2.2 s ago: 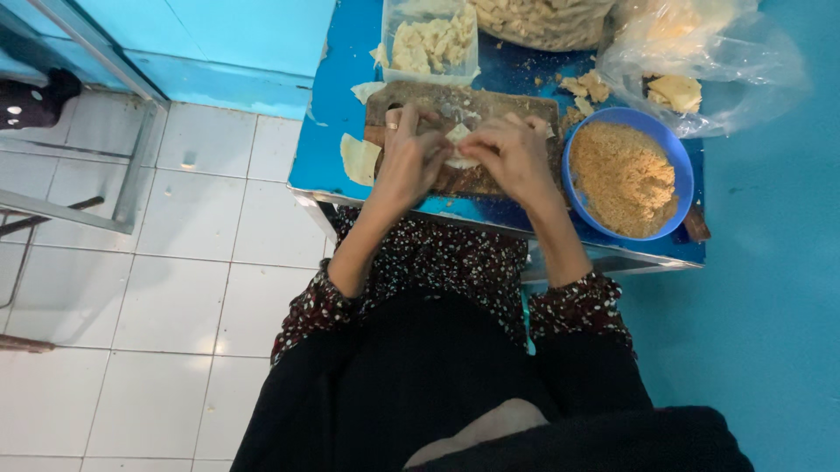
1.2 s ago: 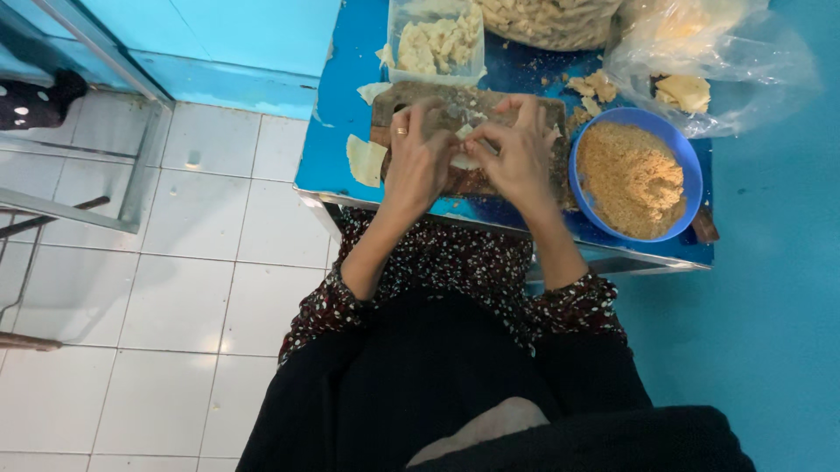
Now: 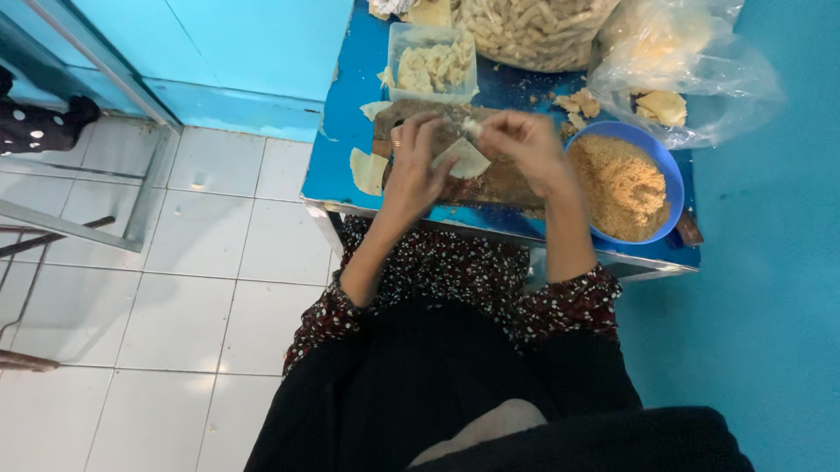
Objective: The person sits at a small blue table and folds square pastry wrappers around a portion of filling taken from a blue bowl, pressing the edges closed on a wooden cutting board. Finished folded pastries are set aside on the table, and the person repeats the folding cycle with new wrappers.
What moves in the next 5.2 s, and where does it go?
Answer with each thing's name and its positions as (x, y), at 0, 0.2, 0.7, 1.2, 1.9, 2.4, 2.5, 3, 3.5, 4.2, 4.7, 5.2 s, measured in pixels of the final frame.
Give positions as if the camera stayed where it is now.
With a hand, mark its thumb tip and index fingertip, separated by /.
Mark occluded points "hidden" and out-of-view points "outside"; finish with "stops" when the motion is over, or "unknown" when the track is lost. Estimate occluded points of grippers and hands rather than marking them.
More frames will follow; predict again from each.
pale pastry wrapper: (471, 127) (459, 160) (452, 176) (436, 178) stops
left hand: (455, 158)/(442, 117) (461, 182)/(451, 146) (449, 188)/(450, 167) (430, 188)/(425, 176) (431, 197)/(430, 186) (433, 195)/(431, 186) (433, 195)/(430, 186) (432, 197)/(430, 188) (433, 197)/(430, 186) (428, 193)/(428, 183) (426, 192)/(422, 183) (425, 186)/(421, 181)
right hand: (485, 130)/(480, 129) (475, 162)/(468, 164) (477, 188)/(471, 166) (445, 175)/(444, 170) (494, 90)/(485, 79) (481, 90)/(471, 89) (476, 97)/(467, 89) (481, 115)/(477, 107) (466, 177)/(442, 168) (440, 193)/(444, 178) (442, 190)/(450, 185) (445, 188)/(446, 181)

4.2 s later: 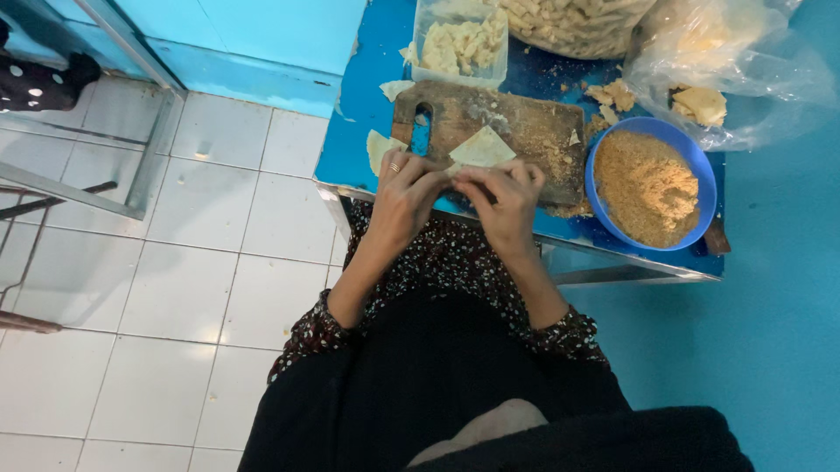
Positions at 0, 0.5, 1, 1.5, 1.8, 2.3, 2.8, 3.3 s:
pale pastry wrapper: (453, 173) (453, 173) (455, 176) (451, 176) (455, 175) (449, 170) (444, 173) (467, 186)
left hand: (445, 185)/(446, 175) (443, 184)/(440, 174) (442, 176)/(438, 171) (435, 177)/(437, 170) (443, 185)/(441, 179) (443, 162)/(426, 150) (428, 155)/(422, 146) (457, 187)/(456, 175)
right hand: (458, 185)/(463, 170) (460, 183)/(468, 177) (463, 180)/(465, 173) (460, 176)/(468, 174) (463, 178)/(468, 166) (457, 164)/(469, 162) (449, 179)/(455, 170) (474, 184)/(467, 178)

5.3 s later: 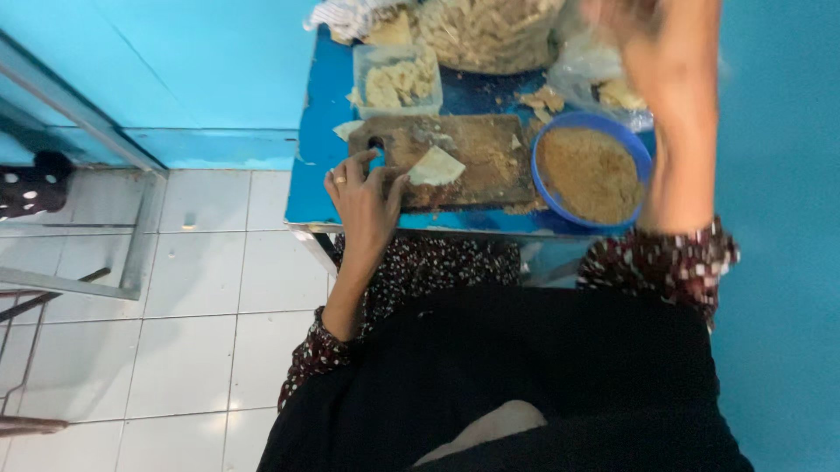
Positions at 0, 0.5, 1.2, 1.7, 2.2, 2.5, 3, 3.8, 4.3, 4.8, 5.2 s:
left hand: (403, 181)/(393, 176) (417, 177)/(406, 174) (417, 174)/(411, 163) (415, 174)/(418, 152) (432, 165)/(431, 144) (429, 166)/(426, 158) (427, 170)/(426, 163) (428, 176)/(426, 167) (431, 169)/(427, 159) stops

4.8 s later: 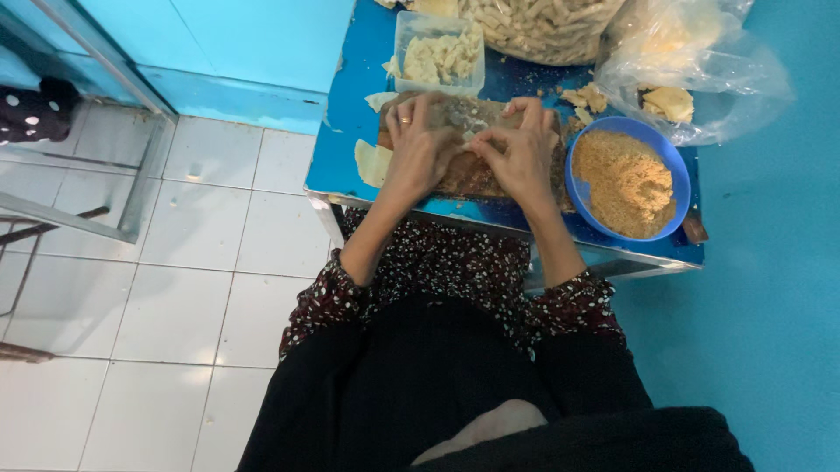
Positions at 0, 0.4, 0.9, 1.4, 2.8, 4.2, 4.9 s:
pale pastry wrapper: (466, 140) (467, 146) (468, 145) (472, 136) (517, 90) hidden hidden
pale pastry wrapper: (373, 163) (373, 163) (373, 163) (373, 163) (373, 163) (440, 152) (453, 156)
left hand: (457, 152)/(458, 139) (461, 154)/(459, 146) (459, 146)/(459, 135) (432, 135)/(448, 106) (457, 148)/(448, 117) (431, 142)/(410, 126) (436, 166)/(432, 148)
right hand: (471, 152)/(480, 147) (470, 159)/(480, 148) (478, 142)/(486, 134) (475, 128)/(486, 122) (546, 98)/(541, 85) (461, 174)/(476, 113) (498, 123)/(492, 90)

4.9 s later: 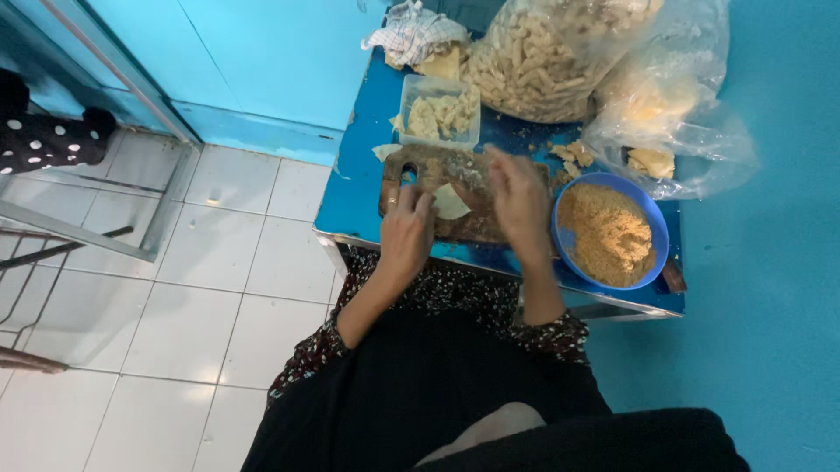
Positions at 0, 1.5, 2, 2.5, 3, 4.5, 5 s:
left hand: (433, 210)/(430, 194) (470, 246)/(454, 221) (466, 246)/(455, 221) (464, 246)/(454, 221) (447, 242)/(439, 221) (418, 213)/(414, 213) (423, 212)/(419, 212)
right hand: (490, 174)/(485, 146) (465, 186)/(463, 165) (473, 206)/(448, 188) (478, 211)/(460, 191) (588, 220)/(581, 187) (444, 218)/(441, 209) (471, 222)/(472, 210)

